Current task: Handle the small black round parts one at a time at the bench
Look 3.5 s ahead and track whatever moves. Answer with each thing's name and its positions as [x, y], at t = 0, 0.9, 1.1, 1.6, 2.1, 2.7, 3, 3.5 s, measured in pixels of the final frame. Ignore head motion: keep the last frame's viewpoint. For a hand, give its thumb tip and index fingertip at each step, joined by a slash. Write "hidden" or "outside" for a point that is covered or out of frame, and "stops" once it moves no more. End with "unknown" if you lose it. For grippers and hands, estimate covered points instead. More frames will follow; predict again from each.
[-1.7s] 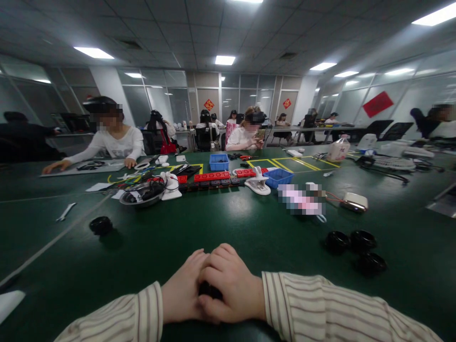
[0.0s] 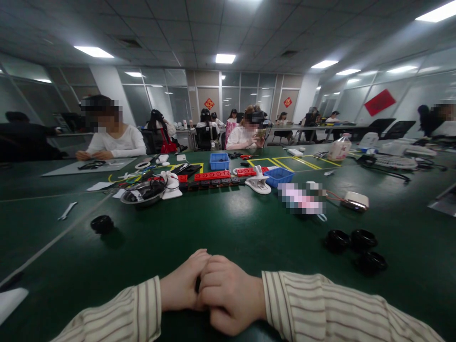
black round ring nut: [199, 283] [200, 283] [202, 284] [208, 287] [206, 288] [202, 289] hidden hidden
left hand: [210, 309]/[224, 269] [212, 309]/[226, 270] [213, 307]/[227, 271] [213, 304]/[226, 273] [216, 307]/[228, 269] [212, 297]/[220, 278] [216, 303]/[223, 270] [212, 301]/[218, 279]
right hand: [209, 316]/[202, 311] [208, 312]/[202, 307] [208, 306]/[199, 300] [203, 295]/[202, 285] [208, 310]/[197, 301] [207, 295]/[197, 289] [210, 309]/[196, 303] [203, 299]/[202, 290]

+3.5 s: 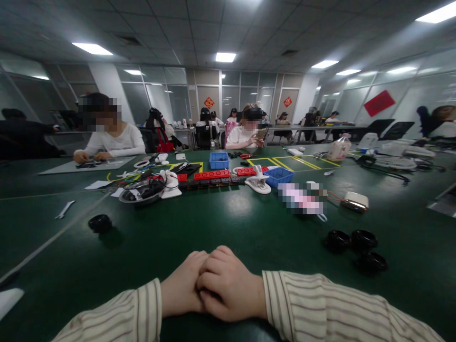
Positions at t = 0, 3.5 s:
right hand: [203, 300]/[201, 291] [204, 291]/[207, 279]

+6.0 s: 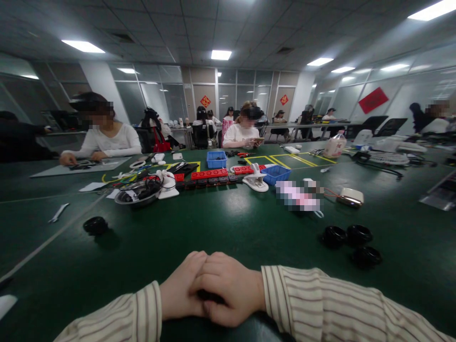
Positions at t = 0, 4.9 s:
right hand: [206, 310]/[192, 296] [204, 304]/[201, 295]

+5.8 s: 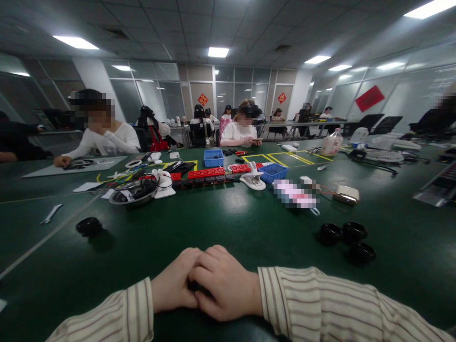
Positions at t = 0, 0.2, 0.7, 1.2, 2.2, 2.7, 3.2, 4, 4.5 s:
black round threaded part: hidden hidden hidden hidden [197, 254] [151, 231] [116, 219] stops
black round ring nut: [197, 286] [193, 280] [202, 281] [194, 282] [212, 242] [211, 245] [213, 245] [212, 246] [214, 242]
left hand: [201, 295]/[210, 275] [203, 297]/[213, 275] [206, 293]/[207, 276] [208, 298]/[213, 275] [197, 268]/[202, 253] [159, 235]/[154, 234] [127, 220]/[115, 226] [127, 215]/[110, 209] [218, 254]/[219, 233]
right hand: [197, 298]/[194, 283] [199, 301]/[193, 290] [195, 295]/[198, 277] [199, 302]/[196, 293] [206, 248]/[207, 239] [207, 252]/[210, 248] [206, 253]/[208, 249] [206, 254]/[208, 249] [216, 228]/[214, 220]

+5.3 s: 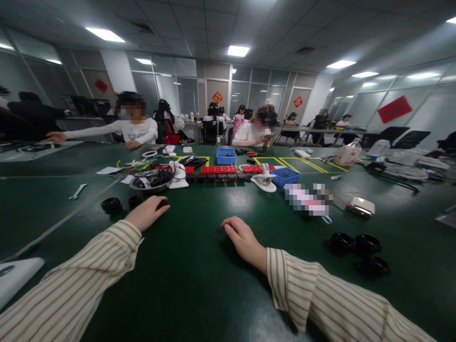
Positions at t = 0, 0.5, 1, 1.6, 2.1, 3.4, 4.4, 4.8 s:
black round ring nut: [161, 210] [126, 196] [131, 196] [133, 200] [128, 201] stops
left hand: [168, 206]/[167, 201] [135, 198]/[127, 188] [140, 198]/[129, 188] [144, 200]/[135, 195] [139, 197]/[126, 192] [237, 308]/[245, 263] [210, 256]/[208, 219] [216, 270]/[223, 250]
right hand: [226, 225]/[222, 227] [224, 226]/[222, 230] [225, 224]/[222, 233] [223, 228]/[221, 237] [222, 229]/[221, 237] [318, 239]/[330, 227] [208, 262]/[197, 253] [200, 269]/[194, 258]

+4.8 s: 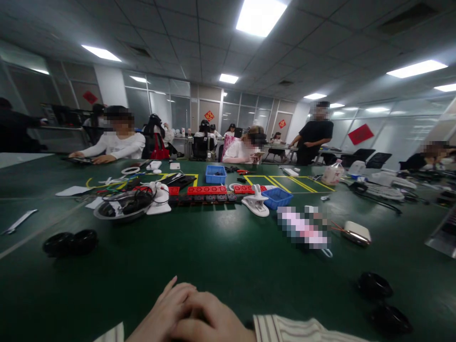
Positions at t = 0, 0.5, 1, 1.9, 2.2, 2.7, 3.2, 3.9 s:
black round fitting with nut: hidden [191, 337] outside outside [196, 331] outside [204, 341] [206, 341]
left hand: outside/[208, 307] outside/[203, 315] outside/[210, 300] outside/[213, 300] [196, 341]/[209, 312] outside/[218, 299] outside/[212, 323] outside/[213, 315]
right hand: outside/[166, 331] outside/[180, 327] outside/[175, 340] outside/[181, 322] [190, 338]/[193, 317] outside/[189, 329] outside/[195, 329] outside/[194, 325]

